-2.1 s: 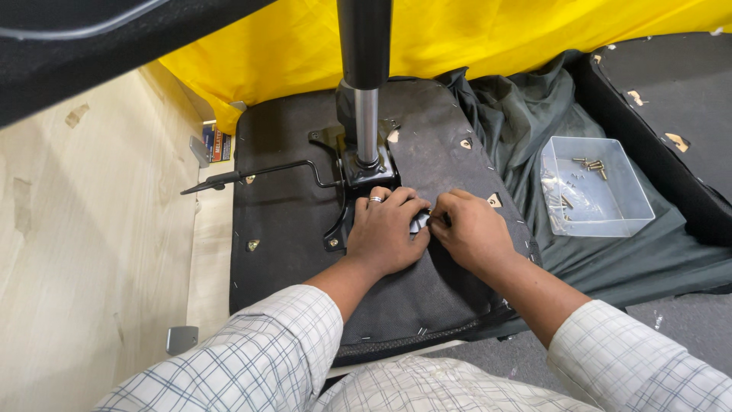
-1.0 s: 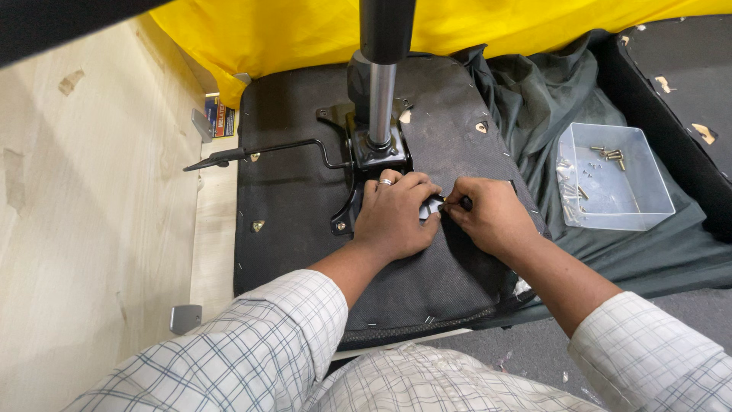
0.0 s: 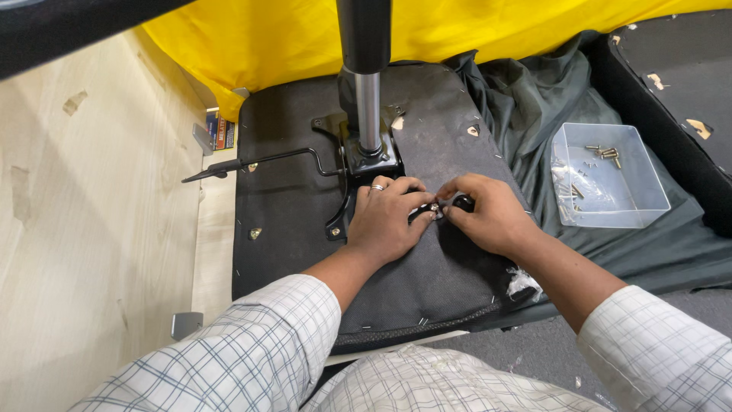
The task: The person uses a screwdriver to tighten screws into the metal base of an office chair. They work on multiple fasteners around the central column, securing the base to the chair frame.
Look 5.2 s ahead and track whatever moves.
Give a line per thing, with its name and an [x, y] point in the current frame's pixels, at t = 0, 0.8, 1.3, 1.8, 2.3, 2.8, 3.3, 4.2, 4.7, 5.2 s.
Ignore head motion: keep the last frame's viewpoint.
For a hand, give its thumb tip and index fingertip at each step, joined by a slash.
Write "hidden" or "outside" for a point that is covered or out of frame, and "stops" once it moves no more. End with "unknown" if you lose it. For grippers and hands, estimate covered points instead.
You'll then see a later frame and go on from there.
black-handled screwdriver: hidden [540, 143] [485, 137] [479, 144] [467, 146] [465, 148] [458, 149] [461, 148] [468, 146] [464, 153]
left hand: [433, 218]/[432, 203] [421, 196]/[425, 184] [436, 206]/[441, 188] [449, 210]/[443, 199] [448, 210]/[442, 203] [445, 212]/[445, 205] [460, 182]/[450, 156] [474, 162]/[460, 146] [449, 214]/[440, 190] [448, 212]/[442, 184]
right hand: [452, 209]/[447, 194] [542, 98]/[553, 80] [495, 85]/[507, 65] [485, 96]/[497, 75] [475, 113]/[476, 82] [472, 115]/[482, 89] [468, 121]/[475, 87] [471, 110]/[481, 89] [475, 111]/[482, 84] [469, 132]/[469, 91]

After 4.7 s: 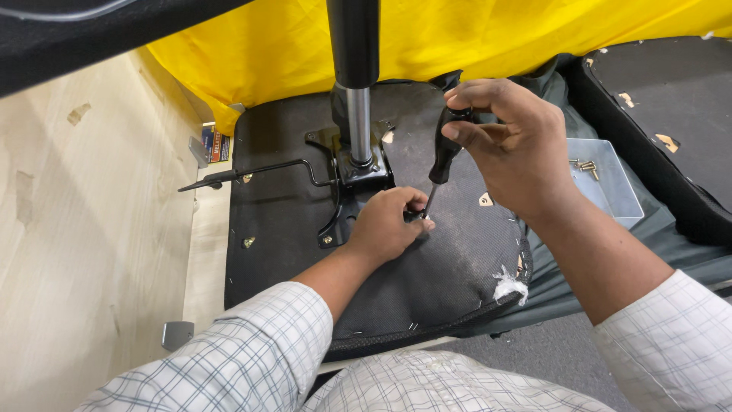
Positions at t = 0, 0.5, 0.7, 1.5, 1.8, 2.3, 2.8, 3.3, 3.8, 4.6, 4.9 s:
black-handled screwdriver: [443, 160] [438, 167] [439, 165] [440, 166] [449, 163] [445, 163] [452, 163] [449, 170] [451, 178] [456, 176] [462, 179]
left hand: [432, 225]/[423, 202] [431, 224]/[424, 197] [431, 222]/[421, 210] [425, 223]/[422, 205] [425, 223]/[422, 207] [426, 224]/[423, 214] [427, 221]/[426, 212] [429, 222]/[423, 215] [427, 232]/[420, 229] [434, 224]/[421, 221] [434, 225]/[420, 221]
right hand: [448, 127]/[453, 102] [443, 147]/[440, 109] [442, 145]/[442, 114] [447, 139]/[459, 117] [449, 136]/[475, 111] [452, 142]/[456, 109] [455, 140]/[475, 113] [457, 150]/[473, 119] [466, 154]/[471, 124] [465, 156]/[462, 129] [452, 162]/[467, 128]

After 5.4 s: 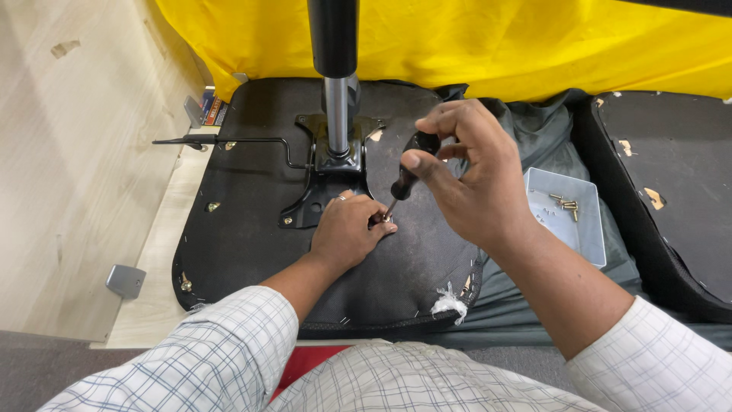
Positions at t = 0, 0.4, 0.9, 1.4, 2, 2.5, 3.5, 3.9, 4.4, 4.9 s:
black-handled screwdriver: [406, 180] [402, 176] [405, 177] [409, 174] [433, 184] [495, 222] [536, 232] [538, 239] [541, 244] [546, 240]
small brass screw: [384, 219] [384, 217] [384, 217] [385, 217] [392, 223] [431, 262] [466, 272] [476, 273] stops
left hand: [397, 227]/[385, 220] [397, 228]/[385, 220] [396, 228]/[385, 220] [395, 230]/[386, 208] [398, 231]/[393, 226] [434, 267]/[430, 262] [468, 281]/[462, 271] [483, 281]/[472, 274] stops
right hand: [404, 158]/[423, 128] [386, 169]/[425, 133] [397, 169]/[418, 135] [398, 158]/[418, 120] [434, 160]/[451, 137] [508, 208]/[529, 166] [535, 225]/[545, 178] [556, 215]/[559, 158] [531, 226]/[557, 199] [579, 222]/[580, 192]

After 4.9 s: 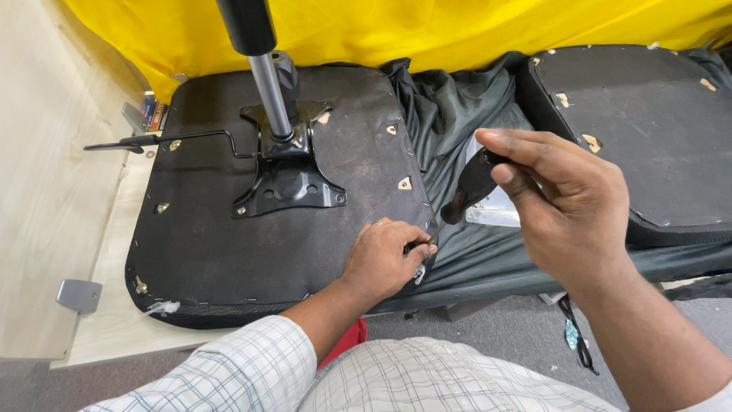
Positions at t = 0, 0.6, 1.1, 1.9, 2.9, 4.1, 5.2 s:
black-handled screwdriver: [464, 196] [460, 198] [456, 198] [440, 206] [440, 204] [439, 202] [446, 213]
left hand: [434, 249]/[428, 246] [432, 257]/[428, 246] [436, 251]/[430, 245] [435, 255]/[429, 248] [438, 256]/[429, 251] [438, 262]/[426, 257] [439, 265]/[429, 256]
right hand: [491, 173]/[489, 144] [488, 168]/[506, 166] [479, 175]/[491, 157] [451, 197]/[453, 167] [463, 189]/[454, 172] [445, 182]/[461, 162] [454, 198]/[484, 168]

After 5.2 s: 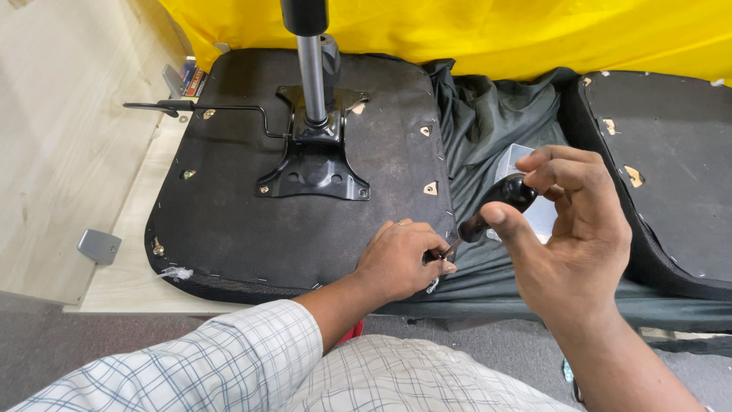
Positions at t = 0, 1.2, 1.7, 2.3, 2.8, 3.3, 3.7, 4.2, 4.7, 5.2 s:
left hand: [455, 271]/[447, 261] [453, 271]/[447, 256] [453, 271]/[446, 257] [455, 271]/[448, 255] [464, 271]/[449, 254] [461, 265]/[451, 254] [457, 265]/[450, 254] [455, 267]/[450, 252] [452, 255]/[449, 256] [453, 256]/[452, 255]
right hand: [491, 206]/[528, 180] [496, 216]/[519, 180] [483, 215]/[518, 176] [502, 221]/[528, 185] [492, 209]/[529, 182] [501, 216]/[525, 183] [503, 206]/[531, 172] [521, 201]/[539, 176] [519, 201]/[529, 179] [513, 200]/[528, 171]

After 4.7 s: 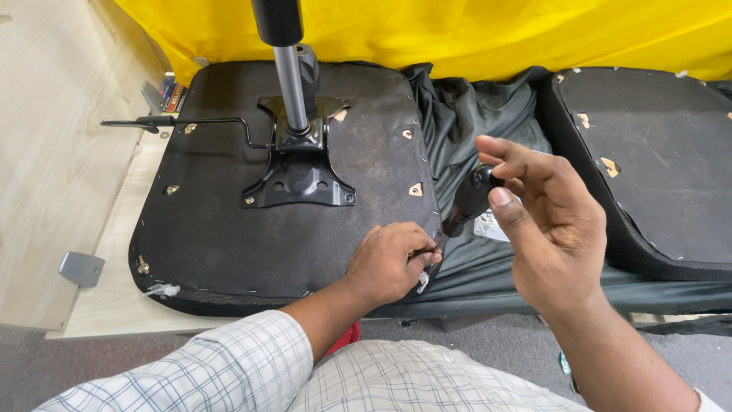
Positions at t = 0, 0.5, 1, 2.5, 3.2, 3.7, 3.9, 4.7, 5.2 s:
black-handled screwdriver: [463, 211] [464, 207] [461, 212] [458, 220] [466, 222] [465, 216] [472, 229] [475, 222] [465, 218]
left hand: [436, 255]/[434, 256] [438, 256]/[437, 255] [438, 256]/[436, 260] [434, 266]/[437, 248] [419, 265]/[439, 248] [411, 259]/[432, 246] [408, 255]/[434, 246] [410, 253]/[435, 245] [418, 255]/[434, 250]
right hand: [492, 198]/[501, 176] [488, 197]/[501, 168] [485, 203]/[500, 180] [472, 223]/[494, 186] [468, 208]/[505, 181] [499, 205]/[510, 181] [485, 204]/[513, 181] [477, 190]/[512, 172] [474, 198]/[500, 174]

